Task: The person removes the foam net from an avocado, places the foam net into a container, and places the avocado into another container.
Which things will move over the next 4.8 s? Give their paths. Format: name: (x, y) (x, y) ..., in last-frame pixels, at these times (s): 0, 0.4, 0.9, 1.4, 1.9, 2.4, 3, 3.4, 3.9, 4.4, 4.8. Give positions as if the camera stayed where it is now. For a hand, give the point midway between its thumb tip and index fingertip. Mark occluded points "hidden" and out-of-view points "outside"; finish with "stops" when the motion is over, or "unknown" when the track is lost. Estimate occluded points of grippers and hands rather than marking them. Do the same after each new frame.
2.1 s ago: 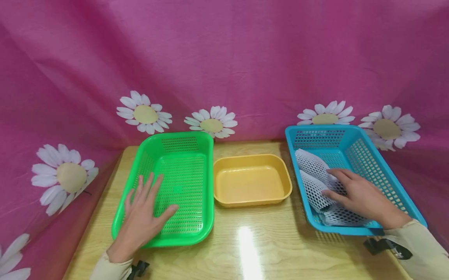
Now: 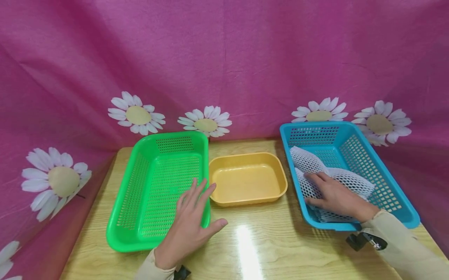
dark green avocado: (310, 189) (310, 189) (310, 190) (310, 191) (311, 191) (312, 189) (314, 184) (314, 184) (310, 185) (301, 192) (287, 207)
white foam net sleeve: (309, 187) (309, 187) (309, 189) (309, 189) (309, 189) (310, 187) (312, 183) (312, 182) (307, 182) (297, 190) (284, 205)
left hand: (225, 198) (241, 198) (255, 199) (268, 198) (276, 194) (278, 190) (281, 188) (279, 189) (275, 193) (269, 197) (266, 203)
right hand: (302, 185) (301, 185) (301, 185) (301, 185) (302, 187) (305, 186) (309, 183) (309, 182) (304, 182) (295, 189) (284, 202)

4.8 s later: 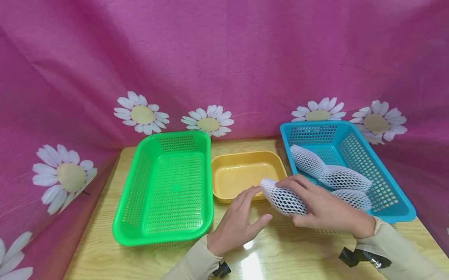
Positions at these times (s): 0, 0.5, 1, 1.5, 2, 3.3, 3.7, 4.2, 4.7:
dark green avocado: (288, 201) (280, 210) (277, 219) (271, 225) (267, 228) stops
white foam net sleeve: (285, 198) (277, 209) (273, 218) (268, 224) (265, 226) stops
left hand: (268, 198) (257, 203) (251, 202) (251, 208) (249, 210) (250, 224) (252, 231) (256, 224) (258, 223)
right hand: (285, 197) (277, 207) (273, 217) (269, 223) (267, 225) (268, 222) stops

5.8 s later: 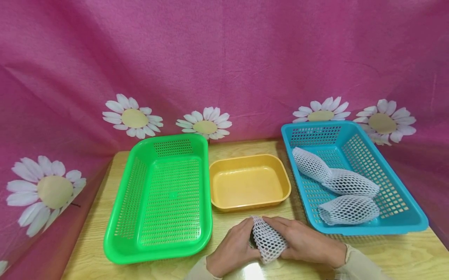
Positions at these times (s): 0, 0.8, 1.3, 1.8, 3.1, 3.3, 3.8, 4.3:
dark green avocado: (265, 238) (261, 237) (260, 239) (258, 237) (257, 237) stops
right hand: (268, 231) (271, 227) (274, 227) (274, 227) (266, 227) (268, 228) (272, 226) (277, 224)

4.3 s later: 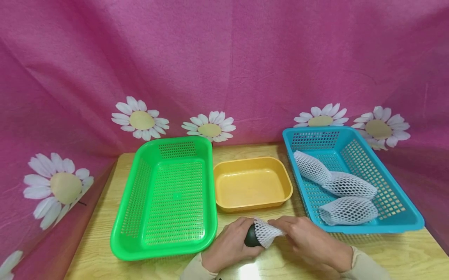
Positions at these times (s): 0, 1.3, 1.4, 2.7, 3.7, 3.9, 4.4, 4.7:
white foam net sleeve: (267, 233) (273, 224) (273, 223) (261, 199) (254, 186) (253, 185) (249, 180) (248, 177)
right hand: (279, 223) (284, 214) (284, 212) (270, 195) (260, 180) (259, 179) (255, 176) (254, 173)

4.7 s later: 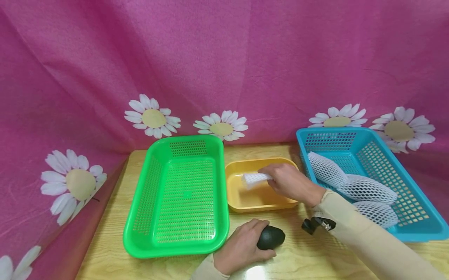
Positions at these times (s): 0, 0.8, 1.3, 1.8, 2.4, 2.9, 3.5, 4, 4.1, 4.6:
white foam net sleeve: (260, 178) (259, 175) (257, 172) (256, 171) (255, 169) (253, 172) (255, 178) (256, 184) (261, 184) (261, 184)
right hand: (266, 174) (268, 172) (266, 169) (265, 168) (263, 168) (263, 171) (262, 179) (261, 187) (259, 188) (259, 181)

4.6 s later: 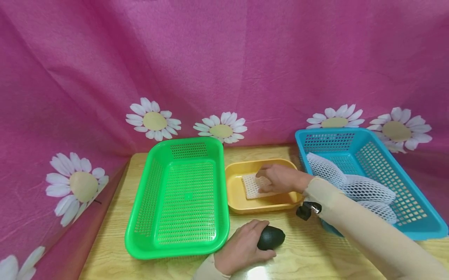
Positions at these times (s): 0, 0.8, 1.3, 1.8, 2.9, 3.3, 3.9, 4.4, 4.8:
dark green avocado: (270, 238) (269, 238) (270, 238) (270, 237) (271, 237) (271, 235) (271, 235) (269, 233) (262, 227)
left hand: (273, 233) (273, 233) (274, 234) (275, 232) (277, 234) (277, 232) (276, 230) (275, 227) (268, 222)
right hand: (259, 182) (260, 187) (263, 197) (261, 208) (268, 215) (268, 217) (269, 221) (268, 220) (264, 217)

